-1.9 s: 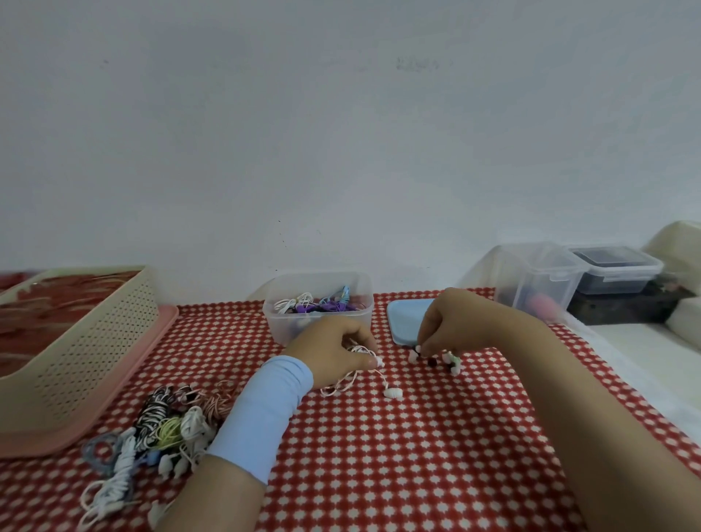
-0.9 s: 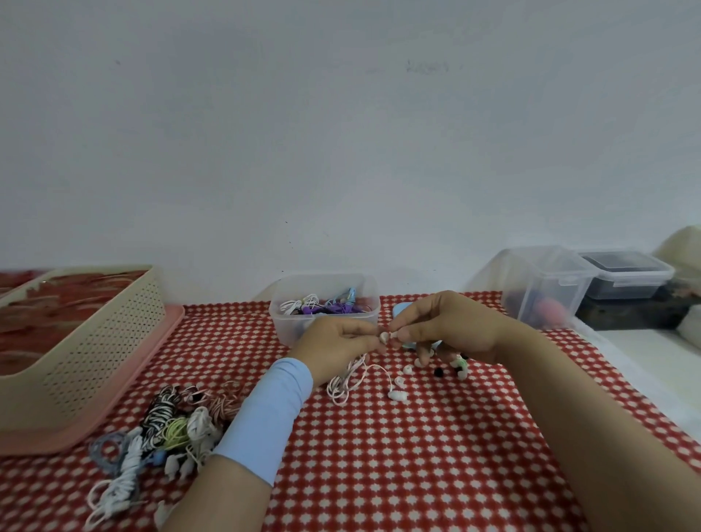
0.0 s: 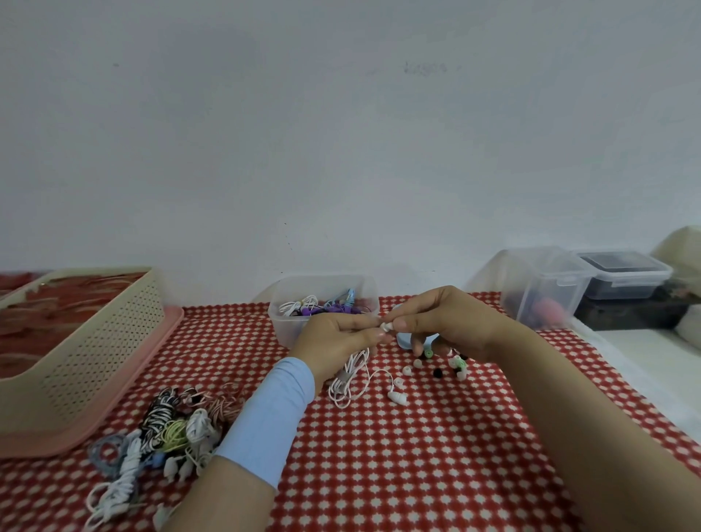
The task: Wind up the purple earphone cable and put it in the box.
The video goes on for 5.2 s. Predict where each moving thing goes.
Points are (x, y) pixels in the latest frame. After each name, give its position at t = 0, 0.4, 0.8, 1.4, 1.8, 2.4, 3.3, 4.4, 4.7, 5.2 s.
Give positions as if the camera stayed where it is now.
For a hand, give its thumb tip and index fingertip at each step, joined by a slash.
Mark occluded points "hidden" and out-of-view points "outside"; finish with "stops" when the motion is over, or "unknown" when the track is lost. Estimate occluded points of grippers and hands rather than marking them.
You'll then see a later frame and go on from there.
white earphones: (352, 375) (355, 375) (356, 376) (355, 374) (354, 372) (355, 373) (355, 371) (362, 377) (376, 382) (332, 277)
white ear tip: (387, 327) (387, 330) (386, 333) (380, 328) (382, 325) (380, 328) (368, 318) (375, 342) hidden hidden
left hand: (385, 332)/(385, 321) (384, 333)/(384, 324) (383, 339)/(383, 326) (383, 334)/(381, 322) (381, 328)/(380, 317) (376, 332)/(379, 322) (369, 327)/(376, 310) (377, 347)/(374, 339) (381, 392)/(373, 369) (315, 269)/(317, 257)
right hand: (395, 323)/(382, 322) (392, 327)/(382, 327) (390, 331)/(382, 333) (385, 331)/(380, 326) (389, 316)/(373, 314) (383, 325)/(372, 326) (385, 311)/(382, 326) (383, 347)/(378, 346) (384, 383)/(383, 376) (344, 259)/(346, 268)

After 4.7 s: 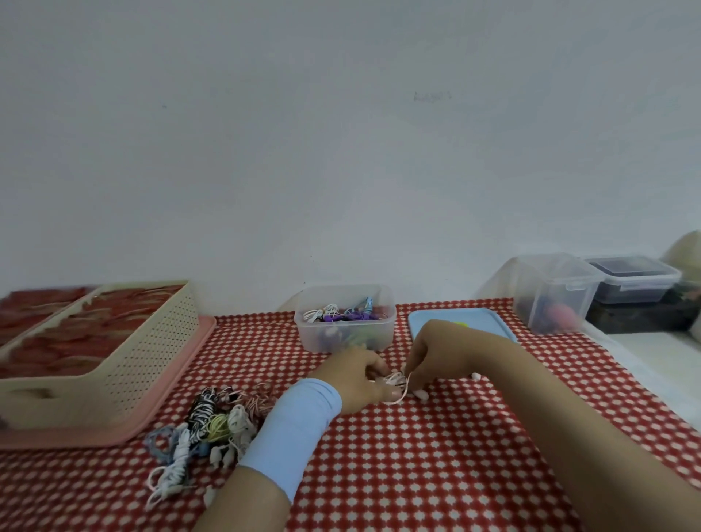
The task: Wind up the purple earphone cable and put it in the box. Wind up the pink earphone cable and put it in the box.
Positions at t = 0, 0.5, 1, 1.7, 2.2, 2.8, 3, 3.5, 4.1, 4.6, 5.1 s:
white earphones: (395, 384) (352, 286) (344, 309) stops
pink earphones: (257, 406) (257, 406) (257, 406) (261, 381) (390, 358) (422, 372) (411, 371) (394, 379) (395, 373) (387, 372) (390, 376)
left hand: (401, 391)/(393, 371) (337, 279)/(340, 268) (304, 306)/(310, 302) (276, 403)/(275, 355) (393, 359)/(384, 349) (424, 374)/(422, 363) (413, 376)/(417, 358) (419, 355)/(419, 354) (410, 338)/(418, 332) (397, 335)/(401, 331) (399, 332)/(406, 326)
right hand: (403, 383)/(402, 377) (364, 269)/(366, 277) (357, 282)/(341, 282) (289, 389)/(274, 366) (407, 347)/(396, 343) (457, 345)/(449, 343) (459, 351)/(454, 349) (465, 354)/(457, 353) (425, 331)/(419, 329) (413, 329)/(408, 330) (411, 327)/(402, 330)

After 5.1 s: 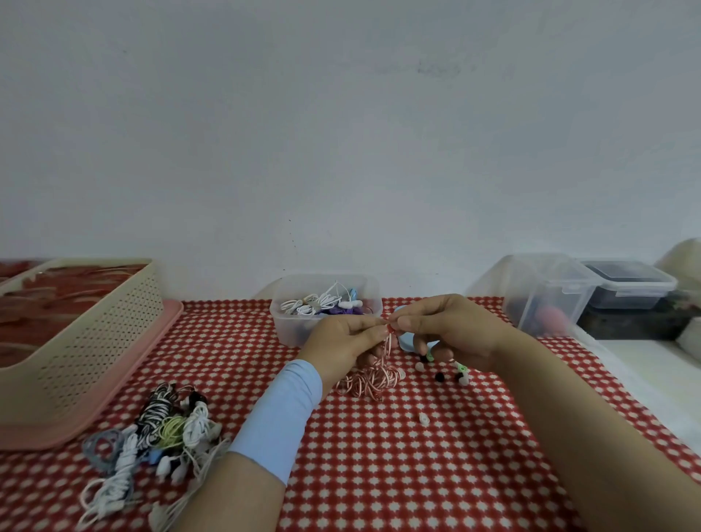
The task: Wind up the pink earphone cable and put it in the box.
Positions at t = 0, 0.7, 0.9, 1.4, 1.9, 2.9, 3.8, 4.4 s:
pink earphones: (372, 380) (376, 378) (377, 378) (380, 371) (385, 369) (389, 371) (400, 375) (399, 384)
left hand: (384, 329)/(392, 324) (386, 331)/(393, 327) (386, 333)/(392, 326) (389, 324)/(392, 319) (393, 328)/(393, 320) (402, 335)/(398, 330) (412, 371)/(408, 358) (387, 402)/(388, 385)
right hand: (398, 325)/(388, 328) (397, 328)/(387, 328) (399, 329)/(389, 329) (403, 318)/(392, 314) (397, 325)/(393, 322) (433, 306)/(430, 313) (471, 328)/(461, 324) (458, 346)/(475, 345)

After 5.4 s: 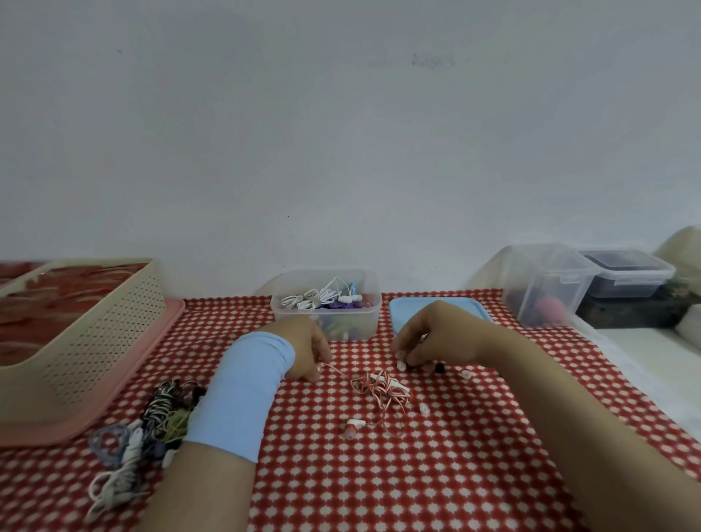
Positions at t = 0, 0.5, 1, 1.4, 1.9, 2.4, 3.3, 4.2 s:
translucent ear tip: (401, 355) (383, 332) (385, 323) (384, 311) (383, 313) (382, 315) (379, 313) hidden
left hand: (318, 375)/(333, 360) (353, 343)/(356, 332) (366, 323)/(375, 321) (373, 315)/(379, 306) (375, 315)/(384, 319) (374, 315)/(382, 319) (372, 316)/(380, 314) (374, 314)/(379, 304)
right hand: (408, 357)/(393, 354) (390, 335)/(383, 336) (394, 325)/(381, 327) (391, 316)/(378, 314) (389, 314)/(380, 316) (389, 317)/(377, 317) (384, 315)/(375, 313) (388, 303)/(375, 305)

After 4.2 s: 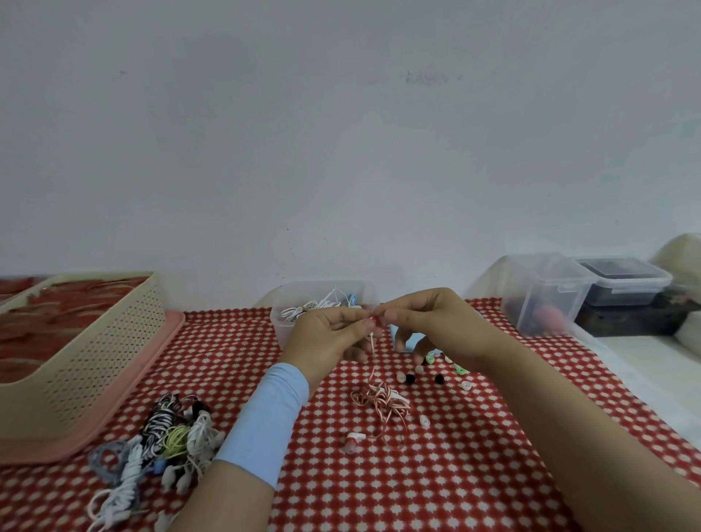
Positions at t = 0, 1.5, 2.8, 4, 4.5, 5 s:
right hand: (386, 315)/(373, 317) (380, 322)/(368, 325) (378, 316)/(372, 322) (380, 328)/(373, 325) (381, 328)/(374, 335) (376, 324)/(372, 321)

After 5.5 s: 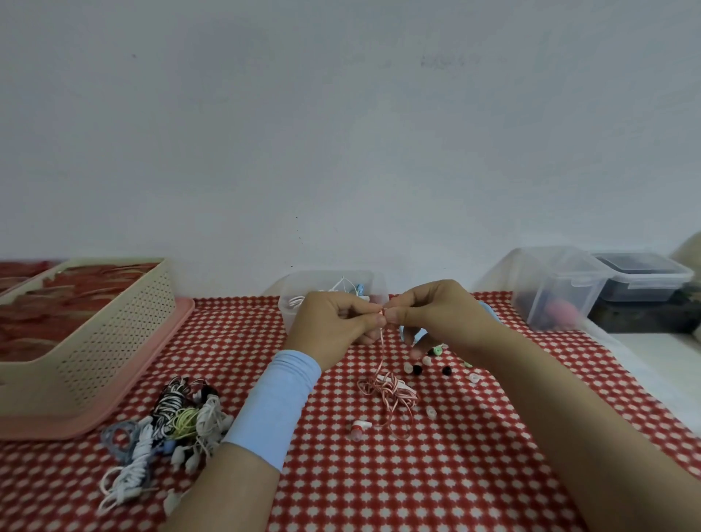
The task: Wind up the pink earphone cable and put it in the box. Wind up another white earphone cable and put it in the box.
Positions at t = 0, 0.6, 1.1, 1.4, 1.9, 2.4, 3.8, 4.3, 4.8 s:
pink earphones: (390, 389) (390, 389) (389, 390) (389, 390) (390, 390) (390, 390) (349, 279) (341, 296) (346, 299)
left hand: (381, 321)/(383, 310) (380, 306)/(387, 306) (382, 308)/(391, 312) (377, 308)/(386, 304) (379, 322)/(384, 317) (377, 328)/(383, 323) (344, 280)/(347, 282) (321, 287)/(332, 281) (190, 414)/(211, 357)
right hand: (384, 315)/(384, 321) (393, 314)/(384, 301) (392, 310)/(385, 306) (397, 294)/(382, 293) (386, 322)/(374, 318) (382, 323)/(376, 321) (357, 273)/(354, 268) (365, 288)/(357, 301) (186, 449)/(216, 387)

